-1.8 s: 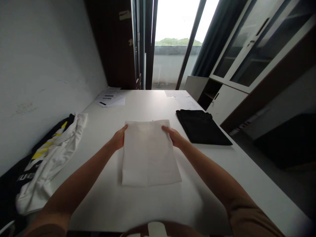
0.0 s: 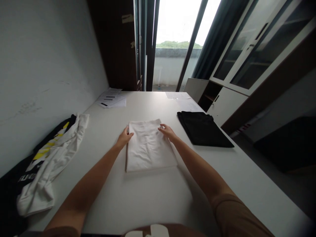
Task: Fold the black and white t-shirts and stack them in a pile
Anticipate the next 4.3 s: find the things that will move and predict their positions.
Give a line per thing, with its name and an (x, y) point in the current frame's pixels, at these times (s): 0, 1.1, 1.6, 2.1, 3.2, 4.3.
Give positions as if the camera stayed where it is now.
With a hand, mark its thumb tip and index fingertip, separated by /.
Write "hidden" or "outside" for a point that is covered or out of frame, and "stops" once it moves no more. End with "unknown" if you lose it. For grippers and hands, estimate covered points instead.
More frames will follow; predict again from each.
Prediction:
folded white t-shirt: (148, 145) (167, 138) (199, 118) (205, 127) (205, 129) (210, 131)
left hand: (134, 134)/(130, 126) (146, 130)/(145, 120) (177, 116)/(175, 109) (189, 138)/(191, 131) (197, 147)/(201, 143) (156, 145)/(159, 141)
right hand: (158, 128)/(160, 125) (172, 116)/(169, 108) (208, 96)/(205, 88) unknown

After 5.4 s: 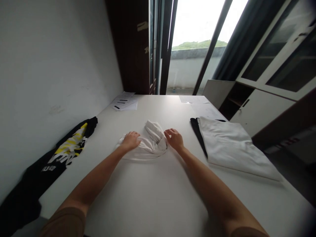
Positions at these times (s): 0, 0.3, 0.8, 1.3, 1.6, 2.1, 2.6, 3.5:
thin white t-shirt: (148, 144) (157, 149) (166, 168) (164, 152) (163, 150) (159, 151) (153, 142) (150, 142)
left hand: (142, 140)/(142, 136) (148, 166)/(148, 164) (155, 135)/(152, 130) (136, 132)/(136, 128) (137, 132)/(136, 126) (135, 134)/(135, 133) (134, 138)/(138, 133) (125, 154)/(132, 153)
right hand: (165, 132)/(165, 134) (164, 135)/(163, 132) (168, 130)/(166, 126) (195, 131)/(191, 130) (182, 129)/(182, 128) (176, 129)/(175, 130) unknown

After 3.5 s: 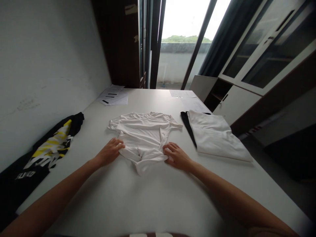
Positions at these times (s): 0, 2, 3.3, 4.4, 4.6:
thin white t-shirt: (144, 137) (150, 170) (140, 148) (136, 147) (136, 147)
left hand: (118, 151)/(125, 150) (96, 197)/(102, 204) (133, 123)/(132, 118) (154, 191)/(155, 191) (154, 194)/(157, 192)
right hand: (166, 160)/(163, 155) (209, 186)/(221, 191) (170, 120)/(172, 119) (162, 121)/(162, 117) (147, 132)/(149, 126)

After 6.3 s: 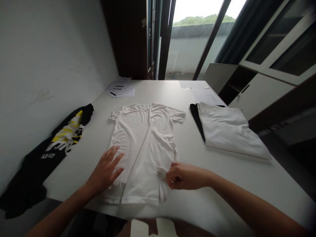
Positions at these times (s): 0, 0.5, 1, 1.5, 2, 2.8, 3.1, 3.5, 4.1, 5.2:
thin white t-shirt: (143, 148) (143, 149) (145, 150) (146, 149) (145, 141) (142, 139) (141, 138) (141, 140) (136, 137) (130, 135)
left hand: (121, 167)/(124, 155) (134, 154)/(135, 144) (133, 146)/(133, 136) (133, 123)/(127, 117) (132, 116)/(128, 111) (183, 187)/(182, 184) (178, 186)/(182, 183) (176, 187)/(178, 186) (159, 174)/(157, 174) (127, 167)/(130, 170)
right hand: (172, 188)/(172, 191) (170, 184)/(171, 181) (171, 155)/(168, 156) (162, 117)/(163, 113) (175, 108)/(177, 105) (180, 111)/(180, 107) (183, 110)/(181, 107) (179, 111)/(178, 108) (166, 102)/(165, 97) unknown

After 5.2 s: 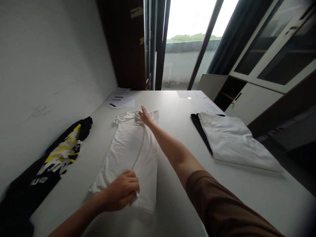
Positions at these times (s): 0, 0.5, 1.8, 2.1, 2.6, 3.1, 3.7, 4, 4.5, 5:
thin white t-shirt: (134, 153) (133, 155) (136, 160) (135, 160) (136, 159) (140, 159) (141, 159) (140, 158) (139, 156) (141, 154)
left hand: (134, 194)/(138, 197) (124, 162)/(123, 166) (137, 129)/(140, 125) (116, 159)/(115, 152) (107, 179)/(108, 178) (129, 198)/(135, 187) (117, 202)/(123, 190) (114, 204)/(116, 203) (105, 195)/(116, 185) (113, 190)/(124, 186)

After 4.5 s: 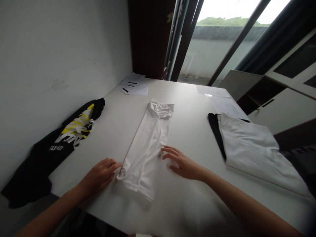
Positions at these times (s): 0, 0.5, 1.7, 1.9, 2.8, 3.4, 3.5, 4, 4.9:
thin white t-shirt: (148, 145) (151, 144) (151, 140) (150, 139) (151, 173) (153, 147) (151, 146) (150, 148) (152, 144)
left hand: (113, 173)/(123, 167) (120, 170)/(130, 169) (123, 171)/(129, 162) (124, 168)/(128, 164) (132, 178)/(139, 188) (145, 119)/(144, 122) (145, 120)/(143, 122) (150, 133)/(151, 126) (149, 129)/(148, 122)
right hand: (171, 165)/(161, 159) (151, 186)/(147, 185) (141, 176)/(142, 168) (146, 173)/(143, 168) (170, 182)/(160, 185) (166, 122)/(164, 126) (165, 123)/(165, 127) (155, 132)/(155, 126) (163, 132)/(167, 129)

